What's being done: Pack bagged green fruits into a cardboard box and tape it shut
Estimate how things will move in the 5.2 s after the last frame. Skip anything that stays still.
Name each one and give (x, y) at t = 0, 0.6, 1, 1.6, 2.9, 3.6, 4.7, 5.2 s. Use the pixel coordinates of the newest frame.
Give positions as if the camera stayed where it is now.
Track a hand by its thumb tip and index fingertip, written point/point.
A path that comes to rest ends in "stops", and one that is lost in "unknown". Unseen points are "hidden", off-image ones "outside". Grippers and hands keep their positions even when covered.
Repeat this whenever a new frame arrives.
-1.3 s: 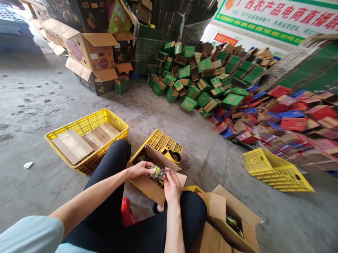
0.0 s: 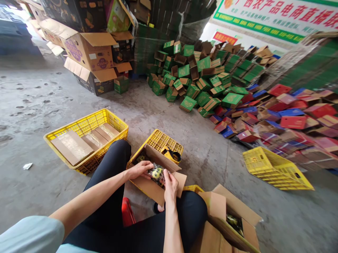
green fruit in clear plastic bag: (157, 173) (155, 168) (157, 169) (158, 168) (154, 172) (154, 169) (151, 163) (150, 158)
left hand: (155, 166)/(154, 169) (155, 171)/(156, 165) (155, 175)/(157, 158) (155, 164)/(156, 170) (154, 162)/(156, 170) (154, 161)/(157, 162) (150, 155)/(151, 161) (148, 150)/(150, 157)
right hand: (165, 169)/(162, 171) (163, 170)/(162, 168) (165, 170)/(166, 169) (165, 170)/(164, 169) (161, 171)/(162, 165) (163, 171)/(163, 164) (166, 171)/(165, 170) (151, 171)/(155, 169)

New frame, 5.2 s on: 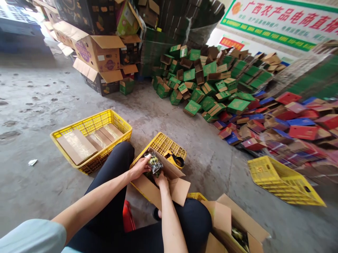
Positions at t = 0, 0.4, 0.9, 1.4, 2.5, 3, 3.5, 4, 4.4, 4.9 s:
green fruit in clear plastic bag: (154, 162) (154, 163) (156, 170) hidden hidden hidden hidden hidden hidden hidden
green fruit in clear plastic bag: hidden (162, 173) (168, 179) (165, 178) (160, 179) (163, 174) (157, 168) (153, 166) stops
left hand: (152, 154)/(153, 162) (153, 157)/(153, 159) (155, 166)/(155, 164) (157, 176)/(160, 168) (158, 171)/(160, 173) (158, 172)/(158, 173) (158, 170)/(158, 172) (156, 166)/(157, 167) stops
right hand: (154, 176)/(158, 173) (162, 173)/(162, 169) (173, 180)/(170, 175) (167, 180)/(168, 175) (167, 177)/(165, 175) (171, 178)/(169, 175) (156, 178)/(154, 174) (166, 177)/(167, 173) (163, 182)/(164, 175) (164, 179)/(161, 176)

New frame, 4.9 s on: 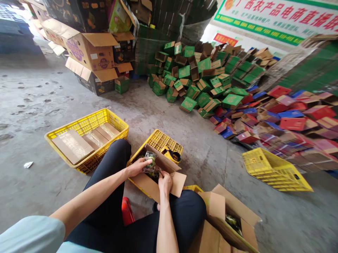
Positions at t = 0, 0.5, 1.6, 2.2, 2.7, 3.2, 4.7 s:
left hand: (152, 160)/(154, 163) (153, 162)/(155, 162) (155, 169)/(156, 161) (154, 164)/(156, 159) (152, 162)/(155, 160) (152, 163)/(155, 159) (155, 177)/(158, 163)
right hand: (162, 174)/(159, 171) (169, 171)/(168, 170) (165, 170)/(167, 166) (158, 171)/(164, 166) (168, 170)/(166, 166) (166, 171)/(166, 166) (167, 170)/(165, 170)

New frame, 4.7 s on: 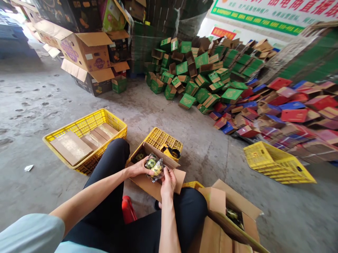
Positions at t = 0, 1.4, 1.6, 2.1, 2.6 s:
green fruit in clear plastic bag: (151, 163) (150, 159) (151, 158) (154, 165) (167, 170)
green fruit in clear plastic bag: (157, 170) hidden (165, 170) hidden hidden
left hand: (154, 174)/(157, 160) (151, 163)/(153, 156) (152, 163)/(154, 156) (153, 168)/(156, 161) (152, 165)/(155, 157)

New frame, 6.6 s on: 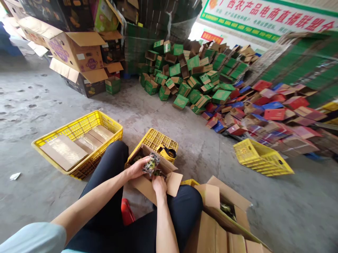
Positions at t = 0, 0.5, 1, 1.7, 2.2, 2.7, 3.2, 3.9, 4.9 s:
green fruit in clear plastic bag: (151, 165) (153, 171) (157, 168) (155, 168) (156, 168) (161, 174) (156, 176) hidden hidden
left hand: (151, 159)/(154, 156) (153, 169)/(157, 165) (152, 171)/(155, 164) (152, 168)/(154, 164) (152, 169)/(152, 165) (148, 161)/(149, 156) (150, 170)/(148, 170) (151, 164)/(150, 160) (148, 155)/(150, 159)
right hand: (154, 175)/(154, 178) (163, 168)/(160, 164) (164, 168)/(162, 165) (161, 169)/(160, 164) (162, 169)/(161, 164) (164, 170)/(164, 172) (161, 174)/(159, 172) (161, 168)/(161, 168) (161, 171)/(160, 168)

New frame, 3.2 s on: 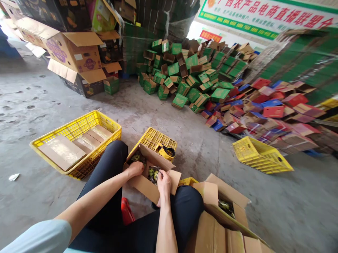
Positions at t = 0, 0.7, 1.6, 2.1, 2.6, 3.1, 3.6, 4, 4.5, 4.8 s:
green fruit in clear plastic bag: hidden hidden hidden hidden hidden (143, 168) (150, 165) (153, 165) (154, 165) (153, 173)
left hand: (149, 169)/(147, 169) (150, 163)/(149, 159) (147, 154)/(149, 158) (148, 162)/(148, 156) (142, 156)/(144, 152) (143, 166)/(144, 165) (147, 163)/(149, 158) (150, 164)/(151, 161) (145, 157)/(146, 154) (144, 164)/(143, 161)
right hand: (159, 173)/(158, 171) (160, 166)/(160, 167) (160, 169)/(159, 166) (158, 172)/(156, 164) (155, 170)/(158, 165) (148, 176)/(146, 175) (154, 166)/(154, 163) (156, 167)/(158, 165) (159, 167)/(159, 166) (153, 178)/(149, 177)

